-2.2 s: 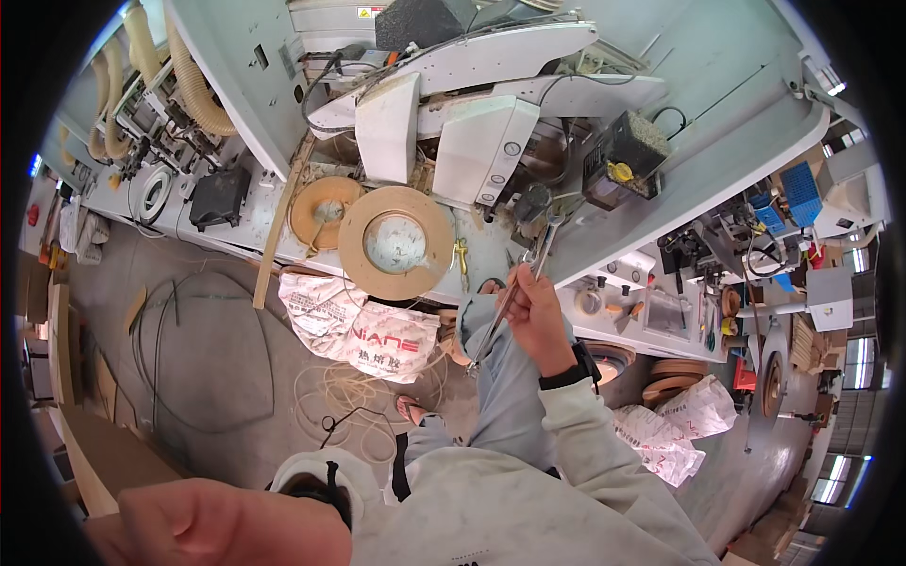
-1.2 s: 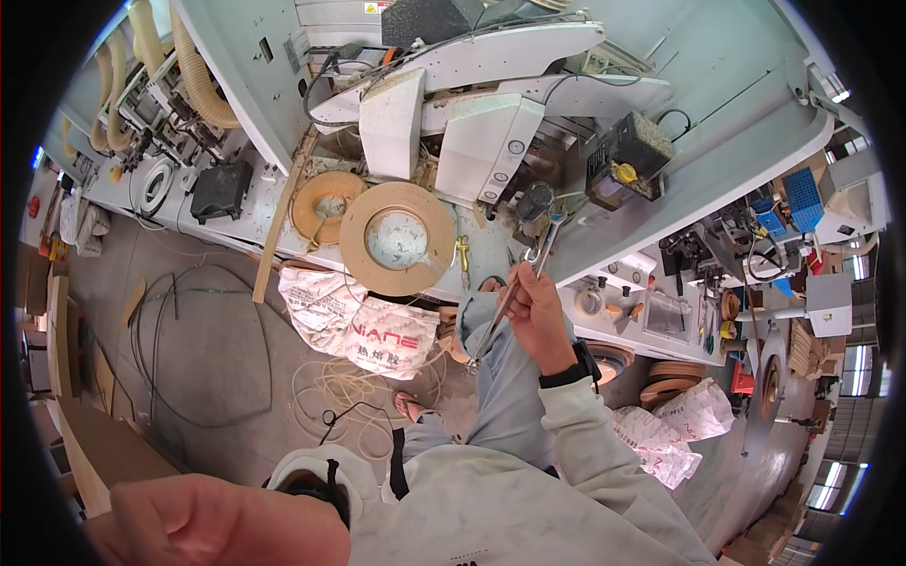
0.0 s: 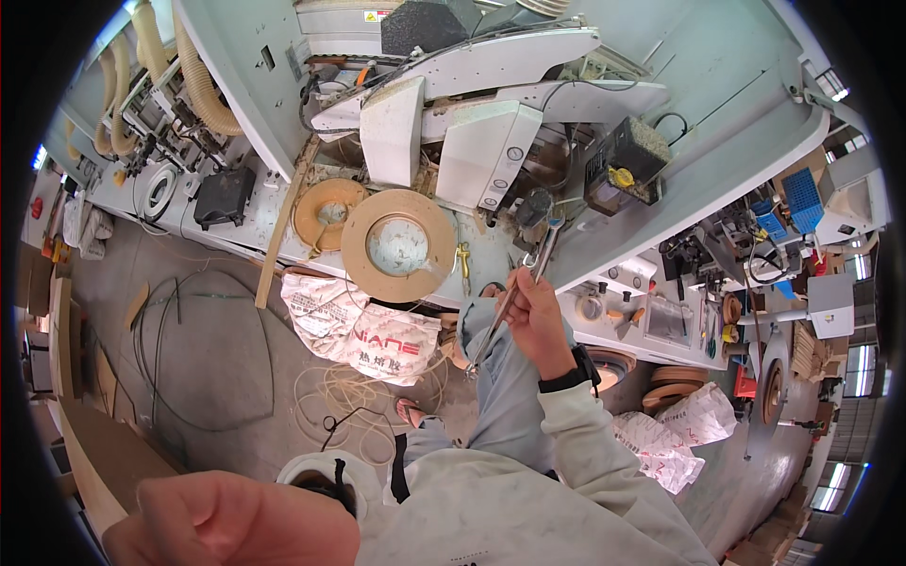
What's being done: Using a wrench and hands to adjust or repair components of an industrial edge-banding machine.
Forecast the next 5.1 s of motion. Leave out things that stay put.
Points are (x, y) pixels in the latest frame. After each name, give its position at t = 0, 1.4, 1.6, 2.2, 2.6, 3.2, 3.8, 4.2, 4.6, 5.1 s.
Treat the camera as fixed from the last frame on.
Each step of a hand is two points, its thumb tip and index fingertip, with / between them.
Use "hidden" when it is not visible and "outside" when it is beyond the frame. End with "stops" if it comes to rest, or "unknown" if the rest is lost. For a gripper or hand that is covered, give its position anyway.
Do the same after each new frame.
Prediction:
silver combination wrench: (501, 317) (498, 316) (496, 313) (496, 314) (498, 315) (499, 313) (501, 311) (492, 319) (489, 319) (473, 313)
silver open-end wrench: (542, 265) (539, 262) (538, 260) (537, 262) (538, 263) (538, 263) (539, 263) (531, 260) (528, 259) (509, 259)

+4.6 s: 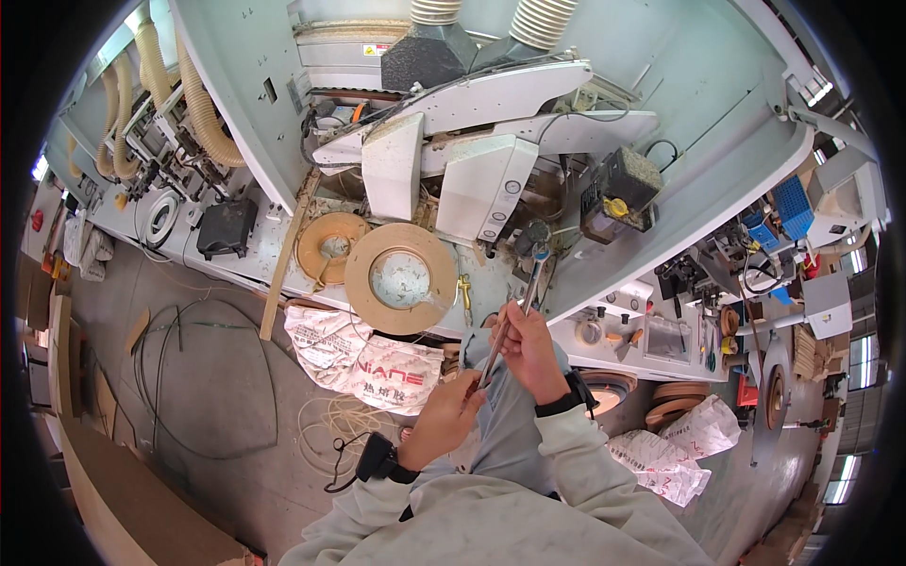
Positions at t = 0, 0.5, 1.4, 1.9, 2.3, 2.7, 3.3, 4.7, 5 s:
silver combination wrench: (494, 351) (479, 346) (468, 342) (471, 346) (459, 356) (380, 391) (369, 371) stops
silver open-end wrench: (529, 293) (511, 293) (515, 293) (513, 295) (528, 276) (580, 101) (543, 98) stops
left hand: (483, 394)/(480, 383) (476, 387)/(484, 389) (471, 382)/(477, 387) (472, 386)/(482, 387) (462, 392)/(468, 394) (392, 422)/(402, 425) (382, 403)/(390, 405) stops
right hand: (515, 301)/(508, 324) (495, 311)/(481, 317) (493, 314)/(491, 325) (486, 324)/(498, 333) (518, 286)/(505, 312) (569, 103)/(567, 99) (548, 101)/(550, 85) (546, 104)/(547, 100) (545, 103)/(547, 99)

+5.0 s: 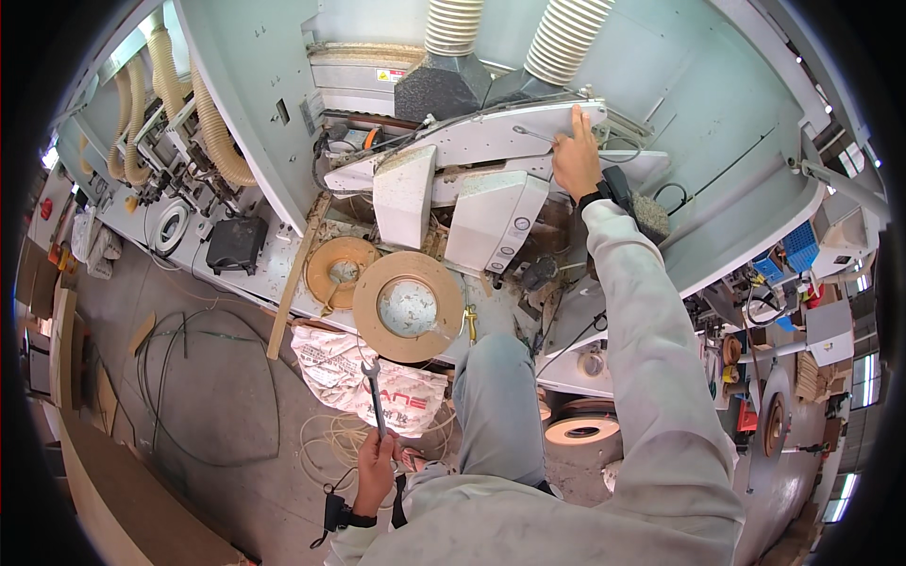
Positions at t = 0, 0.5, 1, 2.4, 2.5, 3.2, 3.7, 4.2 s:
silver combination wrench: (377, 403) (378, 404) (380, 405) (377, 425) (379, 424) (379, 413) (372, 389) (362, 395)
silver open-end wrench: (552, 139) (552, 138) (552, 138) (541, 138) (546, 139) (384, 370) (384, 418) (384, 436)
left hand: (390, 435)/(397, 437) (390, 437)/(397, 438) (391, 436)/(400, 438) (388, 457)/(397, 456) (390, 455)/(399, 455) (388, 433)/(396, 430) (373, 417)/(381, 423) (369, 418)/(375, 419)
right hand: (557, 143)/(560, 138) (557, 144)/(560, 140) (557, 144)/(559, 141) (548, 142)/(551, 137) (552, 142)/(554, 136) (390, 376)/(402, 377) (398, 431)/(401, 426) (399, 447)/(400, 431)

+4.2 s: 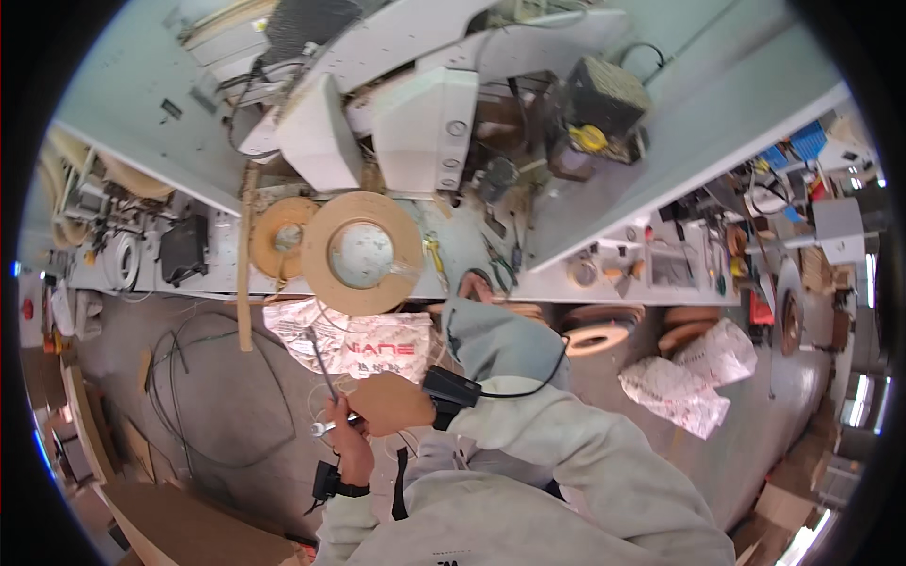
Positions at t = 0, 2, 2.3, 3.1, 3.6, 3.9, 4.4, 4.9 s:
silver combination wrench: (326, 375) (344, 375) stops
silver open-end wrench: (354, 419) (373, 415) stops
left hand: (339, 399)/(346, 397) (359, 398)/(367, 406) stops
right hand: (373, 428)/(370, 410) (391, 424)/(385, 411) (391, 425)/(385, 410) (389, 423)/(380, 410) (385, 420)/(380, 409) stops

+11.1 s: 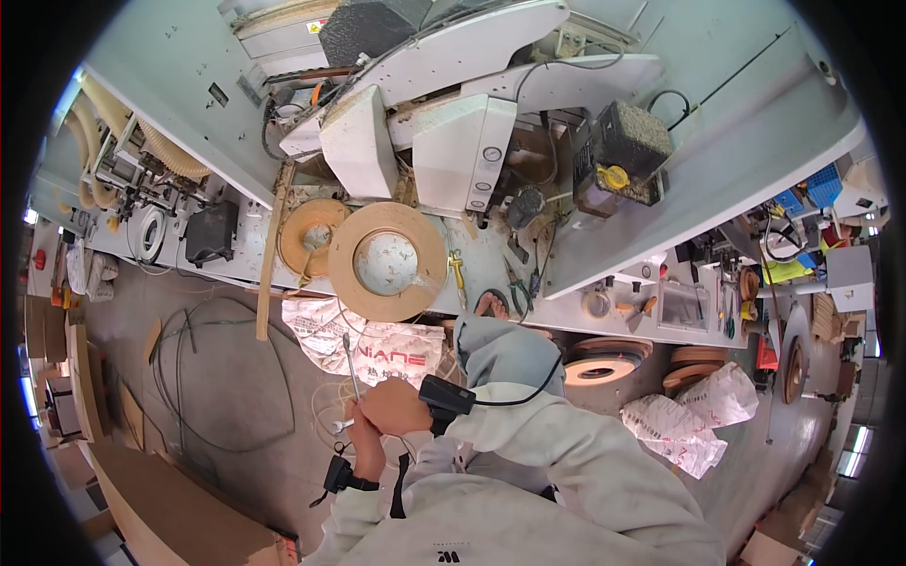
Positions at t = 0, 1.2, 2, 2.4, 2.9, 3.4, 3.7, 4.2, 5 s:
silver combination wrench: (353, 378) (340, 388) (343, 437) (342, 438) (342, 436) (343, 437) (343, 437) (343, 436) (347, 428)
silver open-end wrench: (371, 417) (359, 428) (362, 468) (361, 468) (361, 467) (362, 467) (362, 467) (363, 466) (363, 454)
left hand: (358, 400)/(366, 405) (341, 412)/(355, 410) (347, 452)/(357, 460) (348, 454)/(357, 459) (347, 453)/(357, 457) (347, 454)/(358, 460) (348, 454)/(358, 460) (345, 452)/(358, 459) (349, 442)/(363, 442)
right hand: (385, 419)/(387, 414) (378, 429)/(378, 422) (390, 463)/(386, 460) (385, 466)/(383, 461) (379, 464)/(378, 459) (379, 465)/(379, 460) (381, 465)/(381, 460) (381, 465)/(380, 461) (377, 455)/(378, 450)

